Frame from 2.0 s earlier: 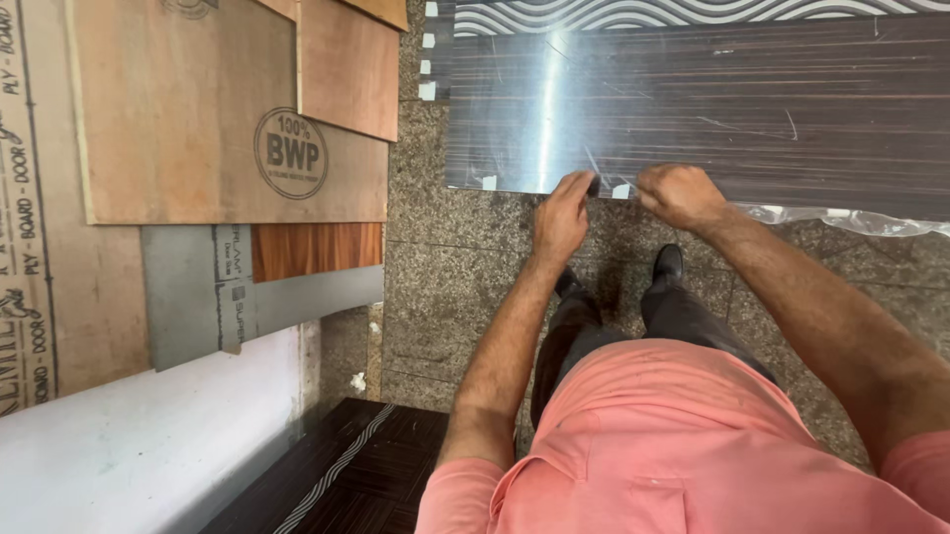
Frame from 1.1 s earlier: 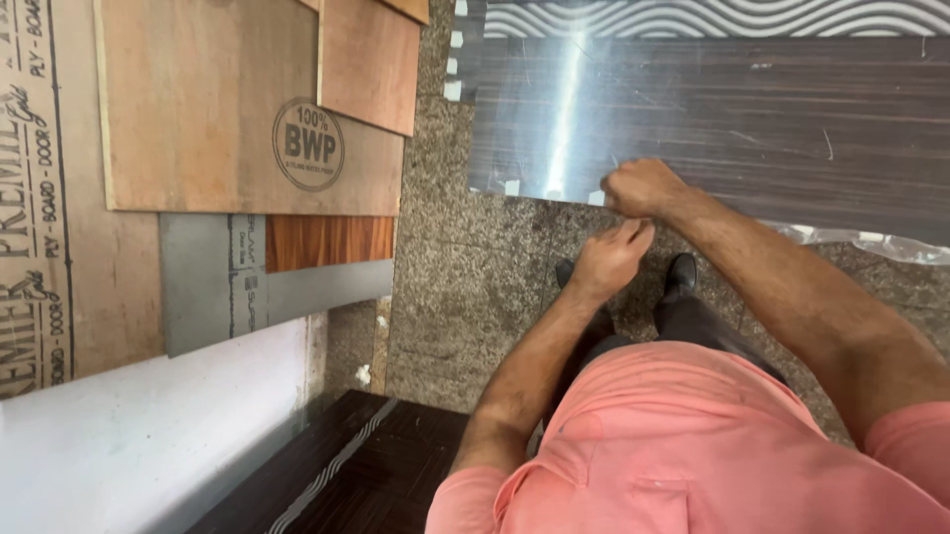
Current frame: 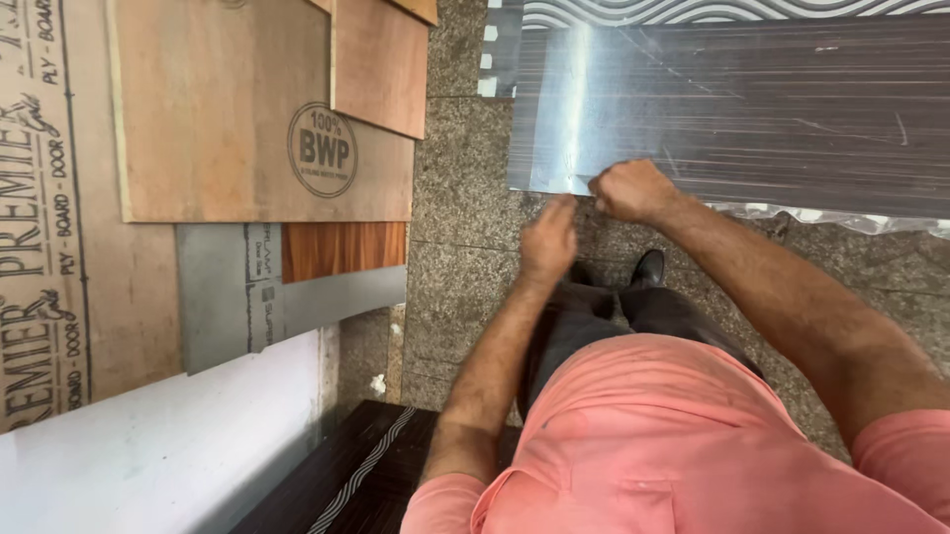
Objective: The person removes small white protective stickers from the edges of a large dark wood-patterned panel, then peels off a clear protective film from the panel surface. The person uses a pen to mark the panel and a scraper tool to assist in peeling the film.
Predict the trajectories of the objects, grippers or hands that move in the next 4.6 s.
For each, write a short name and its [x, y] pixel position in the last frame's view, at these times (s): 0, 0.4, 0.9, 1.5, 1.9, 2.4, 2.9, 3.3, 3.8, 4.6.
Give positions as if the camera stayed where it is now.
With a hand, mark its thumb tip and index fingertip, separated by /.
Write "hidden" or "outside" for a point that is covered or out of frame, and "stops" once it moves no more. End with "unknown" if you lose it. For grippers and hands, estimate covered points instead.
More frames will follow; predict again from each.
small white tape scraps: hidden hidden hidden hidden hidden hidden hidden [651, 73] [652, 54] [569, 118]
left hand: [575, 210]/[585, 189] [583, 190]/[598, 181] [572, 174]/[580, 164] [580, 175]/[586, 173] [671, 69]/[656, 70] [687, 63]/[666, 72] [644, 71]/[631, 81] [664, 58]/[653, 70] [675, 3]/[674, 17] [606, 64]/[605, 71]
right hand: [602, 206]/[606, 195] [613, 170]/[627, 173] [589, 190]/[595, 178] [640, 109]/[655, 122] [641, 113]/[652, 114] [712, 70]/[720, 80] [656, 87]/[660, 89] [659, 69]/[660, 78] [677, 15]/[670, 28] [585, 168]/[596, 156]

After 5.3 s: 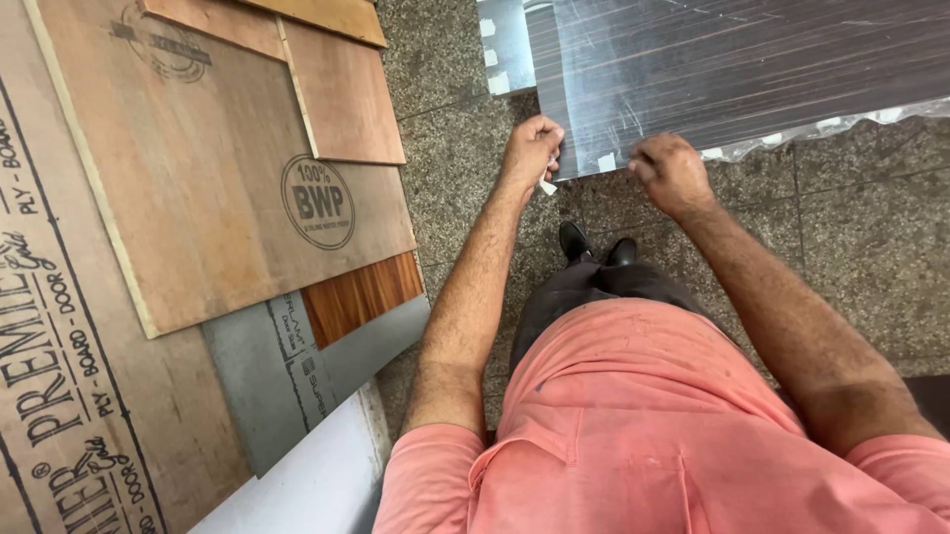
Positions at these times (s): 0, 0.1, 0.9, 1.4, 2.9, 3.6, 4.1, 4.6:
clear plastic film strip with white tape tabs: [824, 129] [824, 129] [824, 129] [824, 129] [749, 152] [756, 153] [752, 148] [703, 161]
small white tape scraps: [548, 185] [546, 188] [532, 158] [521, 156] [531, 247] hidden hidden hidden
small dark scraper blade: [640, 151] [640, 151] [627, 163] [622, 164] hidden hidden hidden hidden
left hand: [561, 131]/[561, 139] [558, 134]/[559, 142] [570, 111]/[568, 117] [563, 112]/[561, 118] [557, 209]/[555, 215] [569, 193]/[564, 187] [548, 196]/[542, 201] [572, 161]/[568, 155]
right hand: [628, 165]/[634, 159] [629, 157]/[636, 145] [612, 167]/[630, 155] [610, 163]/[622, 155] [667, 213]/[662, 219] [663, 214]/[669, 204] [660, 228]/[661, 239] [566, 182]/[556, 191]

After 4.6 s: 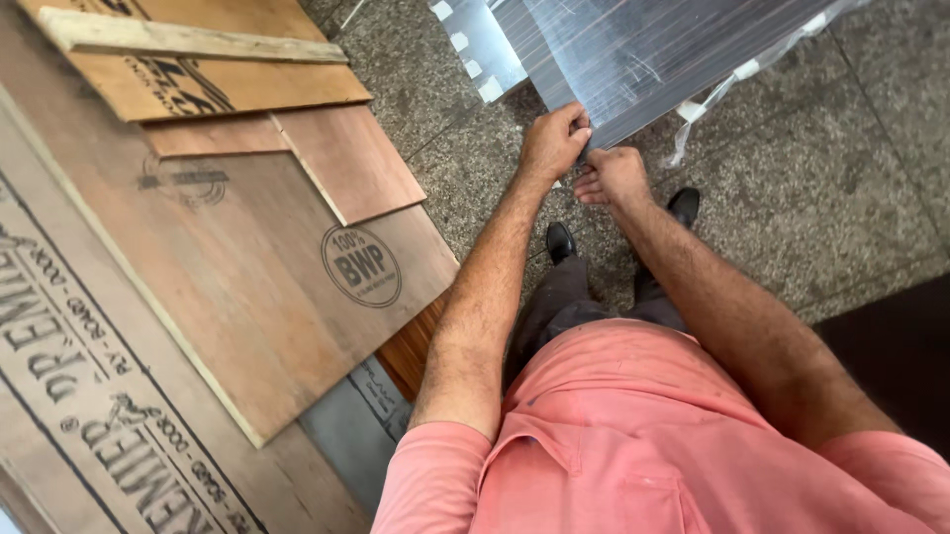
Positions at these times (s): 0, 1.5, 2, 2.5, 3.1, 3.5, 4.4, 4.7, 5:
small white tape scraps: hidden [601, 127] [638, 101] [687, 68] [563, 144] [556, 149] [554, 140] stops
white tape piece: hidden [604, 158] [669, 127] [761, 81] [607, 174] [602, 182] hidden hidden hidden
left hand: [589, 131]/[582, 126] [652, 67]/[642, 65] outside [794, 7]/outside [603, 96]/[603, 100] stops
right hand: [590, 154]/[582, 168] [616, 169]/[614, 177] outside [783, 86]/[771, 97] [615, 181]/[608, 175] [625, 168]/[616, 165] [641, 156]/[637, 156] [631, 145]/[638, 138] [638, 136]/[639, 135]

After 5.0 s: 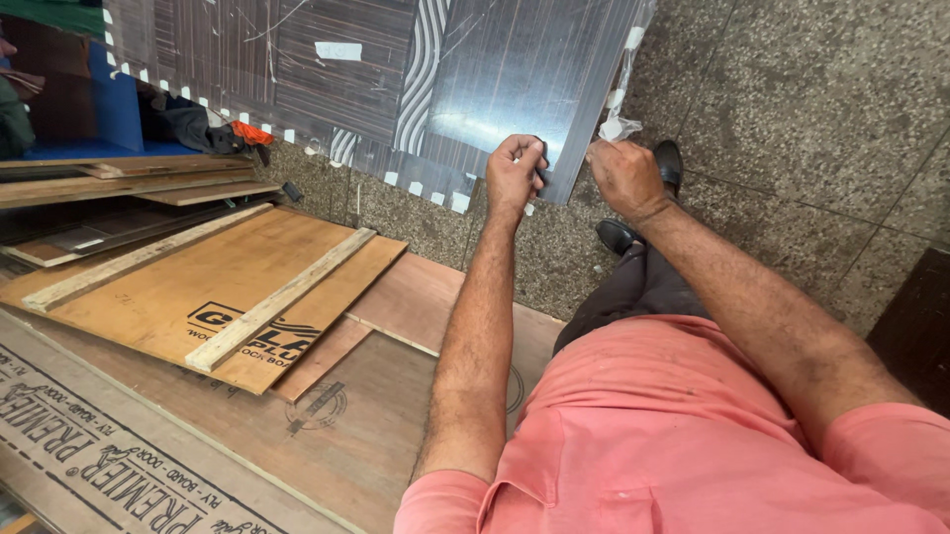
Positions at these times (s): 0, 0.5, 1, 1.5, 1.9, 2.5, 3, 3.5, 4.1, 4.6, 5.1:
clear plastic film strip with white tape tabs: [623, 77] [623, 77] [623, 77] [623, 77] [628, 49] outside outside outside outside outside outside
small white tape scraps: [528, 209] [526, 208] [527, 210] [527, 210] [546, 198] [663, 146] [691, 130] hidden hidden hidden hidden
left hand: [538, 145]/[542, 150] [538, 148]/[541, 153] [537, 146]/[541, 150] [538, 142]/[541, 148] [551, 137]/[552, 139] [623, 99]/[638, 95] [660, 74]/[660, 68] outside outside outside outside
right hand: [590, 157]/[591, 155] [591, 153]/[592, 148] [591, 156]/[593, 156] [622, 164]/[622, 169] [604, 159]/[608, 164] [631, 51]/[638, 62] [666, 51]/[682, 55] outside outside outside outside

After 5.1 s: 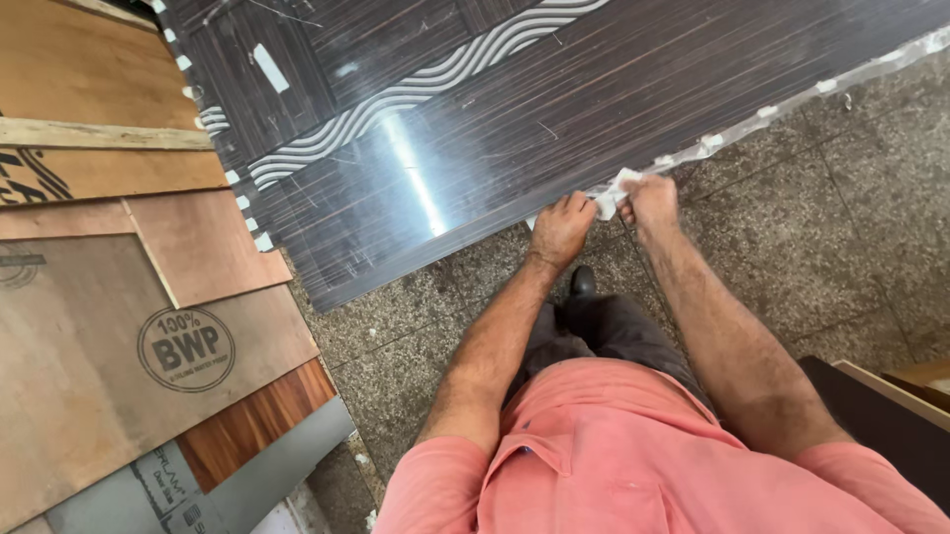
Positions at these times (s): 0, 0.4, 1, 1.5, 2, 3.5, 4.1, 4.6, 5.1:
clear plastic film strip with white tape tabs: [653, 169] [660, 196] [607, 187] [620, 244] [728, 144] outside outside [936, 49] [913, 58]
small white tape scraps: hidden [556, 293] [550, 270] [539, 318] [669, 219] [862, 45] hidden hidden hidden
left hand: [582, 220]/[586, 215] [570, 258]/[566, 255] [536, 228]/[545, 227] [547, 270]/[546, 272] [666, 184]/[665, 173] outside [897, 50]/outside [877, 87]/[879, 79] [837, 129]/[835, 127]
right hand: [625, 186]/[621, 194] [634, 221]/[643, 222] [575, 202]/[570, 211] [601, 247]/[611, 241] [723, 164]/[718, 156] [812, 97]/[800, 109] [778, 155]/[780, 158] [901, 58]/[899, 56] [867, 89]/[866, 88]

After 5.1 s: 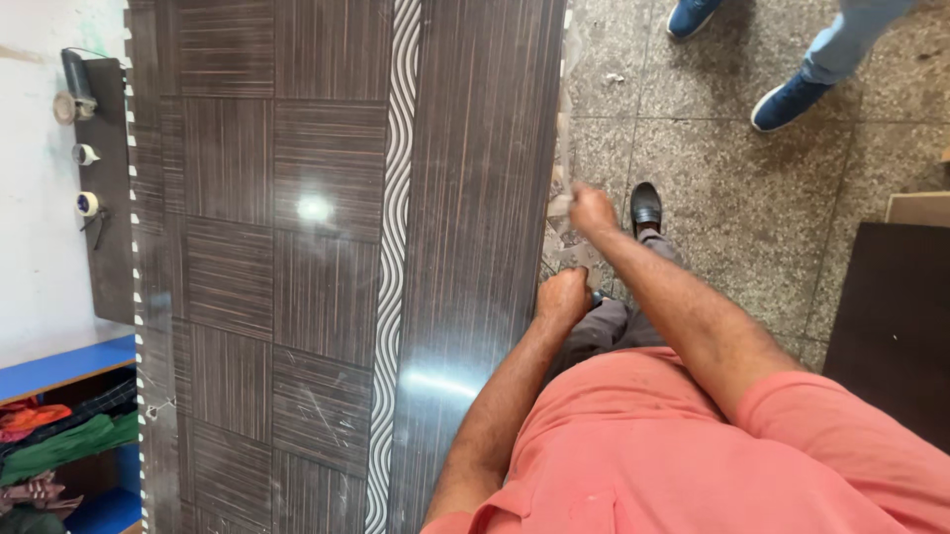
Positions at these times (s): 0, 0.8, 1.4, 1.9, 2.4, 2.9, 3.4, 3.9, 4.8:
clear plastic film strip with white tape tabs: [561, 215] [582, 141] [581, 113] [601, 75] [575, 52] [597, 55] outside outside outside
left hand: [582, 288]/[581, 283] [588, 205]/[586, 188] [585, 155]/[578, 139] [589, 138]/[590, 132] [592, 157]/[589, 155] [589, 148]/[594, 143] [597, 134]/[598, 121] [605, 127]/[597, 119] [648, 153]/[637, 145]
right hand: [577, 202]/[577, 198] [557, 74]/[573, 69] [585, 86]/[592, 86] [633, 17]/[629, 25] [576, 37]/[582, 43] [629, 55]/[629, 50] outside/[589, 2] outside/[607, 3] outside

